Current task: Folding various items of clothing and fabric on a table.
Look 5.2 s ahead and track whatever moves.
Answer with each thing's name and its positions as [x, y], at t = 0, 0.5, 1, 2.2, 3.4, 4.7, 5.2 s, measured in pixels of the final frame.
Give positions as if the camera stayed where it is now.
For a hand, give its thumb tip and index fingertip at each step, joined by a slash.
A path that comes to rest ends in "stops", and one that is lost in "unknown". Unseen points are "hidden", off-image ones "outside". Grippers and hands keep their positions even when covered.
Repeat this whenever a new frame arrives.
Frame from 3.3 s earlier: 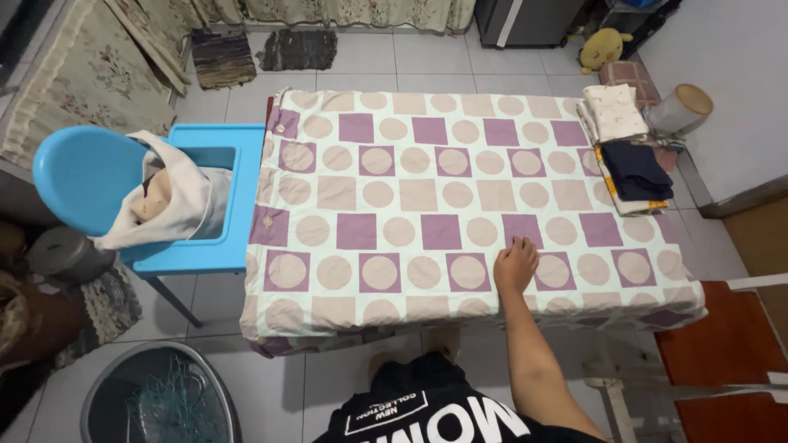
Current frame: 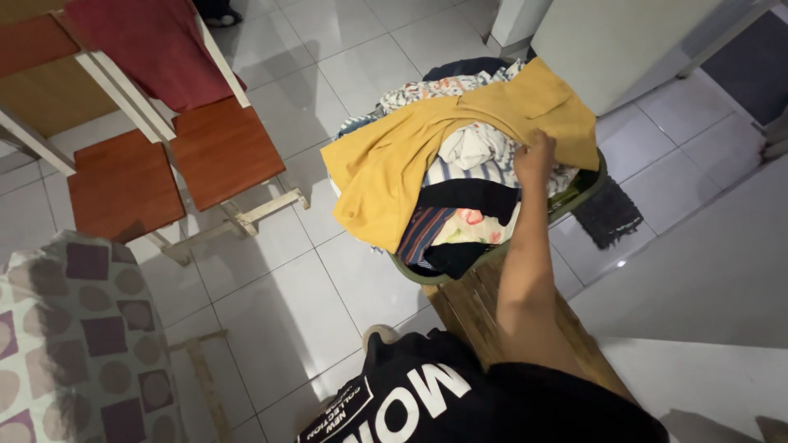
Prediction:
mustard yellow pillowcase: [441, 123] [430, 129] [317, 113] [163, 402] outside hidden hidden
right hand: [525, 143]/[536, 126] [571, 70]/[567, 60] [336, 71]/[324, 47] [184, 341]/[168, 320] outside unknown

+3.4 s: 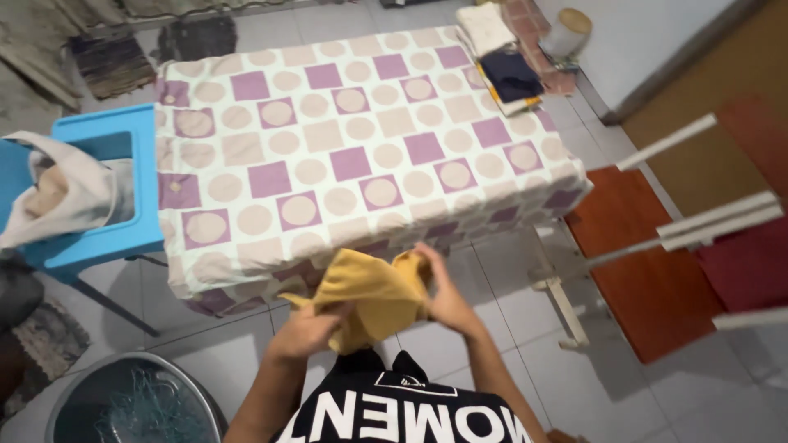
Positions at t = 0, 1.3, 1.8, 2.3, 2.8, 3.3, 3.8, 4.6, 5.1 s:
mustard yellow pillowcase: [366, 295] [288, 18] outside [316, 8] [334, 111] [332, 150] [341, 153] [340, 132] [341, 131]
left hand: [342, 328]/[349, 306] outside outside [242, 148]/[222, 134] [252, 232]/[277, 230] [337, 198]/[347, 205] [384, 190]/[386, 181] [241, 200]/[235, 184] [269, 199]/[244, 179]
right hand: [407, 298]/[420, 245] outside unknown

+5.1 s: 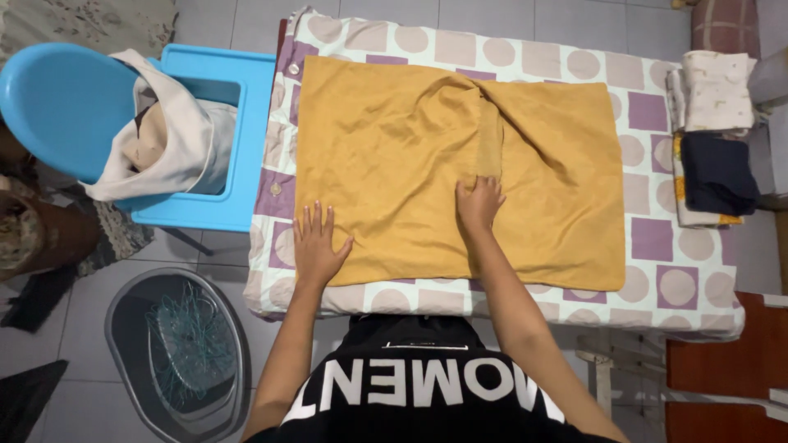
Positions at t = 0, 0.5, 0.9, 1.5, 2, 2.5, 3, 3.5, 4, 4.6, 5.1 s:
mustard yellow pillowcase: [458, 178] [454, 176] [445, 172] [439, 178] [439, 179] [439, 174] [432, 174] [429, 167] [422, 169] [422, 156] [420, 149]
left hand: [353, 238]/[332, 207] [350, 225]/[328, 195] [341, 134]/[329, 108] [344, 95]/[332, 72] [344, 95]/[332, 72] [343, 98]/[332, 74] [382, 109]/[379, 91] [477, 81]/[479, 86] [466, 77]/[452, 78] [450, 67]/[446, 67] [439, 66]/[435, 62]
right hand: [461, 181]/[475, 183] [469, 167]/[477, 177] [466, 135]/[471, 147] [458, 70]/[464, 73] [470, 76]/[479, 75] [460, 110]/[467, 122] [471, 186]/[484, 178] [483, 182]/[483, 181] [457, 209]/[461, 195] [451, 231]/[452, 219] [440, 244]/[438, 224]

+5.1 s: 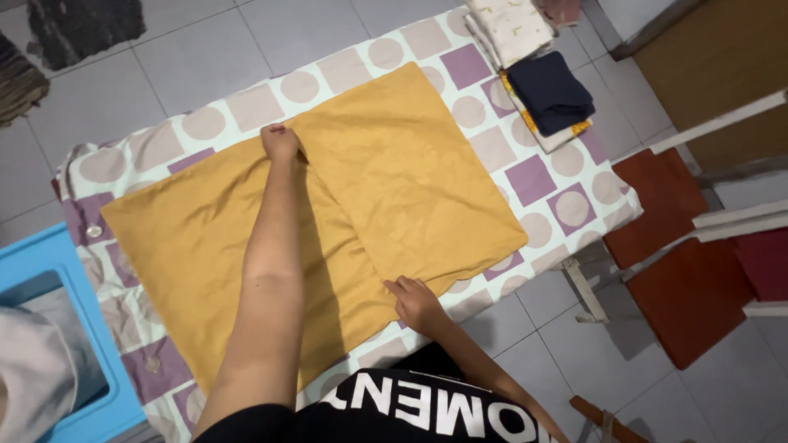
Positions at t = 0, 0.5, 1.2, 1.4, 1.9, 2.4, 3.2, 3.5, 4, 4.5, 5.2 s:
mustard yellow pillowcase: [323, 221] [316, 229] [342, 249] [346, 249] [355, 263] [364, 290] [421, 371] [410, 366] [371, 280] [357, 250] [363, 239]
left hand: [290, 129]/[284, 126] [294, 158]/[279, 138] [420, 332]/[428, 309] [388, 338]/[390, 315] [278, 419]/[273, 399] outside outside outside [160, 353]/[165, 358] [181, 318]/[179, 318] [186, 297]/[193, 302]
right hand: [396, 297]/[383, 281] [408, 289]/[403, 282] [522, 242]/[529, 239] [526, 246]/[537, 227] [523, 266]/[514, 254] [549, 232]/[539, 227] [633, 243]/[620, 246] [575, 199]/[569, 200] [469, 112]/[469, 111] [461, 108]/[460, 109] [456, 89]/[455, 89]

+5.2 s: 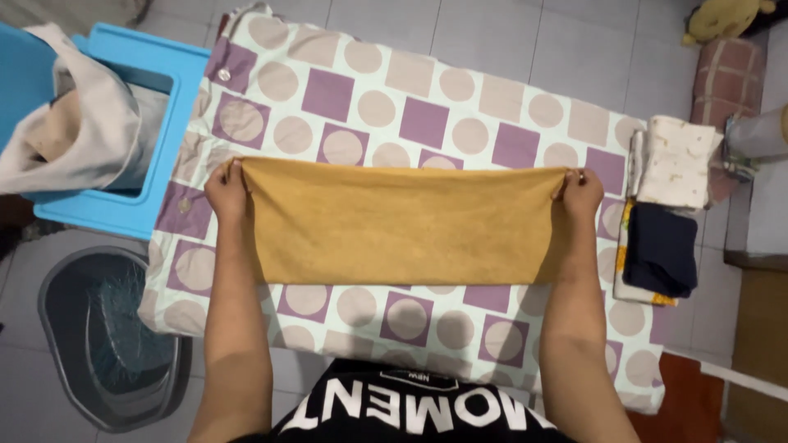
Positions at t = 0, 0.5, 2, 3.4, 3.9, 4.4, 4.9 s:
left hand: [239, 157]/[240, 165] [329, 213]/[323, 193] [286, 230]/[264, 205] [274, 233]/[255, 211] stops
right hand: [569, 171]/[568, 171] [488, 220]/[497, 205] [589, 254]/[572, 237] [504, 240]/[508, 242] [519, 268]/[522, 269] [526, 269]/[526, 263] [513, 270]/[517, 264]

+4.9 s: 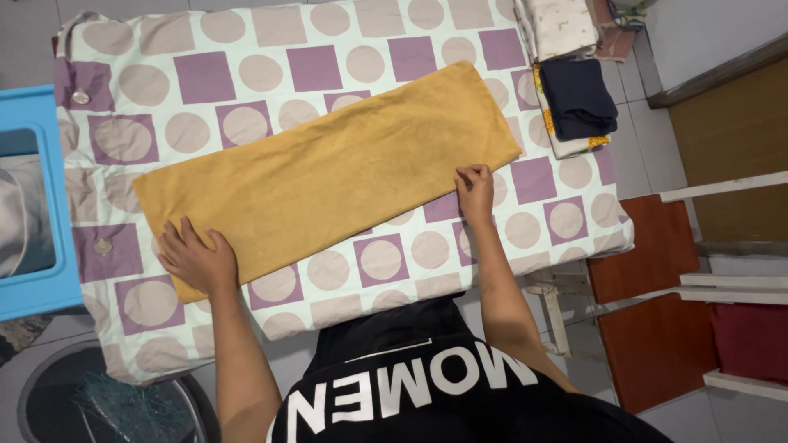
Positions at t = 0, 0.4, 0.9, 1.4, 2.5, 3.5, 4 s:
left hand: [209, 232]/[184, 218] [211, 232]/[185, 219] [212, 231]/[186, 218] [208, 239]/[179, 225] [225, 219]/[195, 197] [246, 138]/[226, 116] [187, 143]/[150, 121]
right hand: [456, 176]/[457, 169] [451, 175]/[455, 173] [572, 213]/[568, 214] [572, 332]/[578, 342] [332, 179]/[329, 152] [290, 117]/[284, 89] [423, 74]/[438, 54]

